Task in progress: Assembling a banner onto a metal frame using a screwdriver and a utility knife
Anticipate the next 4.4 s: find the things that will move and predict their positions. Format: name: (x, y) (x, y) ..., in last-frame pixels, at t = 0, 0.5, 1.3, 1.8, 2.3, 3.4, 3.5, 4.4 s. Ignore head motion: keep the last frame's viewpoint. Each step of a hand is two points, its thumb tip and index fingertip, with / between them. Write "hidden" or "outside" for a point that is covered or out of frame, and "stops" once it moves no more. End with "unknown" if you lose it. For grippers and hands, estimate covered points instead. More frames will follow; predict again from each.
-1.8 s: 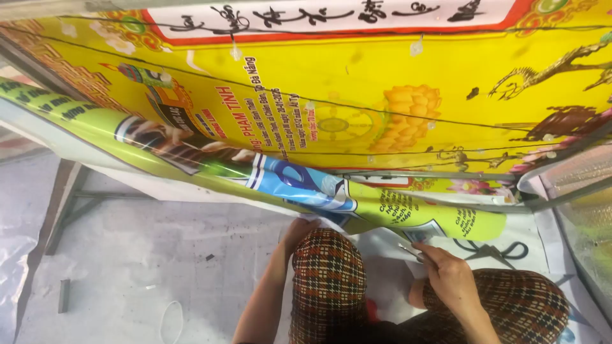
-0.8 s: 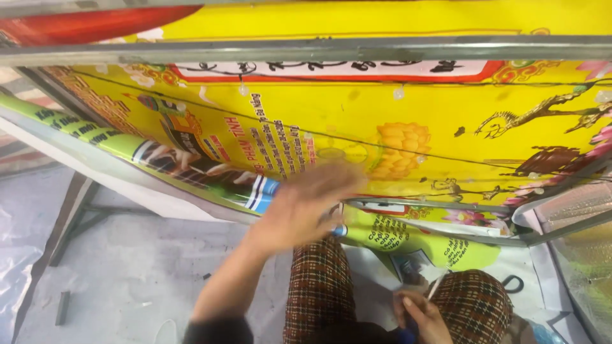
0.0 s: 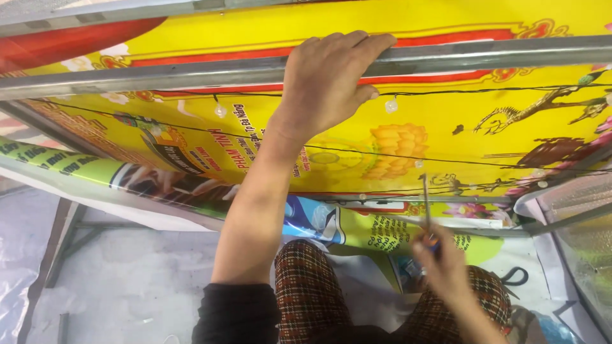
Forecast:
screwdriver with blue and orange handle: (428, 222) (522, 132) (474, 109) (476, 116) (468, 115) (479, 110) (479, 111) (494, 113)
left hand: (365, 85)/(386, 34) (284, 83)/(271, 48) (401, 72)/(355, 48) (401, 76)/(356, 50) (404, 76)/(357, 52) (402, 71)/(348, 48) (405, 66)/(350, 49) (412, 72)/(353, 48)
right hand: (415, 247)/(424, 223) (558, 171)/(550, 140) (525, 148)/(502, 110) (532, 156)/(506, 115) (546, 148)/(494, 106) (543, 147)/(504, 108) (551, 152)/(506, 110) (564, 159)/(518, 115)

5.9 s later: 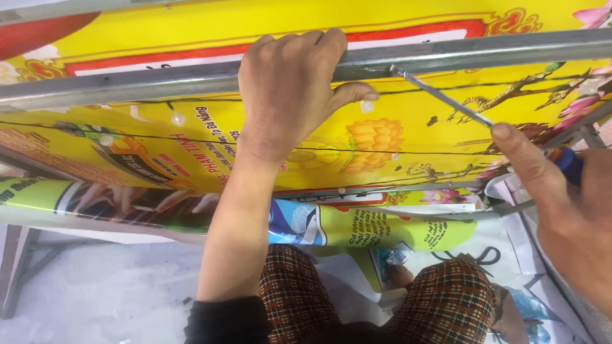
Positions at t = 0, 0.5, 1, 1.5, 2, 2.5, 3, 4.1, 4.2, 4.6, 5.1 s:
screwdriver with blue and orange handle: (478, 118) (461, 129) (494, 136) (473, 186) (428, 237) (409, 233) (427, 214) (434, 122) (428, 120) (459, 122) (450, 123)
left hand: (374, 92)/(328, 54) (378, 90)/(329, 63) (366, 71)/(364, 48) (357, 57)/(354, 68) (266, 282)/(259, 276) (207, 318)/(209, 327) unknown
right hand: (549, 164)/(506, 122) (540, 171)/(489, 126) (549, 190)/(526, 147) (513, 226)/(504, 189) (440, 277)/(440, 243) (421, 265)/(418, 234) (444, 240)/(438, 214) (497, 168)/(460, 125) (502, 169)/(455, 122) (495, 170)/(481, 135) (521, 180)/(477, 131)

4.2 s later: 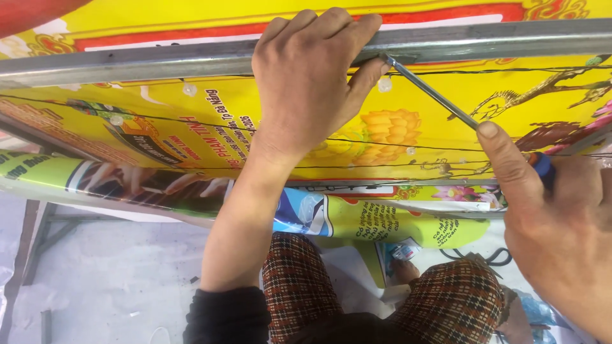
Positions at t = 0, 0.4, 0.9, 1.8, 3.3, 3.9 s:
screwdriver with blue and orange handle: (463, 116) (499, 119) (486, 120) (500, 121) (505, 124) (484, 130)
left hand: (378, 56)/(374, 13) (378, 66)/(383, 7) (395, 62)/(377, 16) (392, 69)/(381, 14) (404, 70)/(379, 25) (403, 71)/(377, 36)
right hand: (541, 173)/(494, 118) (535, 174)/(524, 135) (561, 186)/(518, 130) (562, 180)/(532, 129) (572, 183)/(537, 131) (577, 176)/(517, 122)

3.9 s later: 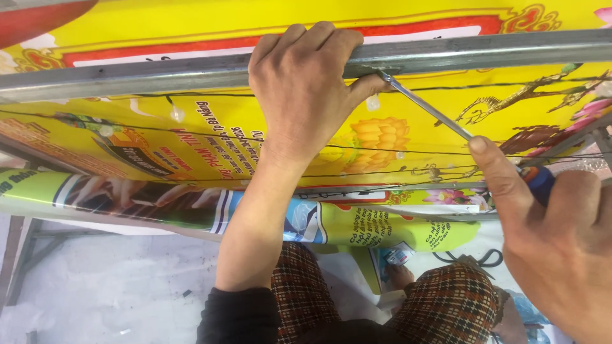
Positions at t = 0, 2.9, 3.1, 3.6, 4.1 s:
screwdriver with blue and orange handle: (459, 131) (434, 277) (417, 274) (386, 285) hidden
right hand: (545, 171)/(488, 123) (415, 309)/(414, 277) (413, 313)/(398, 278) (399, 317)/(371, 287) (470, 256)/(469, 236)

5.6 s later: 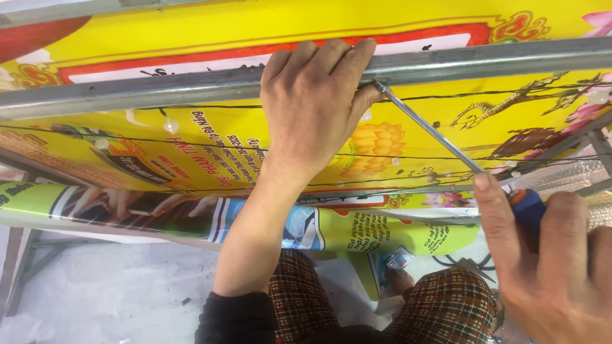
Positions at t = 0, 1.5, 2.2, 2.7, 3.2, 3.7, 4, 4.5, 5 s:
screwdriver with blue and orange handle: (459, 154) (461, 158) (476, 160) (454, 156) (497, 263) (381, 259) (357, 256) (333, 295) (326, 303)
left hand: (380, 90)/(369, 37) (372, 98)/(366, 47) (395, 91)/(363, 49) (393, 88)/(370, 48) (333, 193)/(334, 178) (163, 273)/(166, 269) (133, 335)/(133, 331) (292, 269)/(284, 253) (274, 284)/(275, 280)
right hand: (529, 194)/(489, 157) (525, 202)/(491, 160) (551, 206)/(509, 168) (514, 195)/(480, 155) (513, 273)/(469, 247) (426, 272)/(391, 265) (380, 283)/(371, 264) (359, 316)/(340, 295) (354, 318)/(338, 299)

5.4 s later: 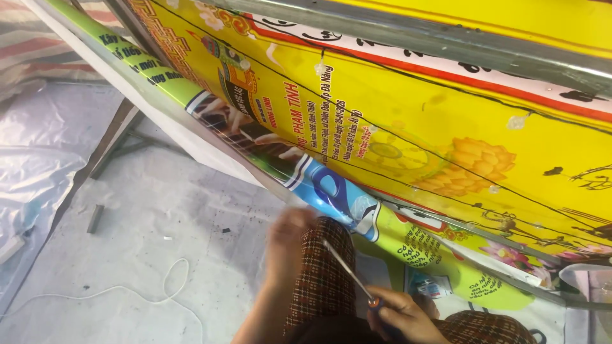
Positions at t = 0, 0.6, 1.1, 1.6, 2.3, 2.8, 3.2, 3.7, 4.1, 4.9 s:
screwdriver with blue and orange handle: (360, 285) (422, 276) (481, 315) (516, 320) (529, 339) (534, 333) (534, 330) (523, 326) (544, 338) (540, 341)
black wire string of light bulbs: (440, 83) (440, 83) (440, 83) (440, 83) (445, 81) (525, 2) outside outside (462, 99) (462, 99)
left hand: (303, 226)/(302, 225) (218, 215)/(200, 209) (340, 248)/(340, 225) (304, 263)/(299, 250) (440, 75)/(455, 61) outside outside outside (398, 164)/(414, 162) (486, 161)/(484, 139)
right hand: (381, 312)/(366, 290) (414, 308)/(410, 278) (438, 324)/(443, 308) (491, 318)/(475, 305) (500, 329)/(488, 320) (505, 323)/(492, 314) (504, 319)/(491, 312) (494, 316)/(483, 309) (519, 328)/(499, 316) (524, 334)/(498, 319)

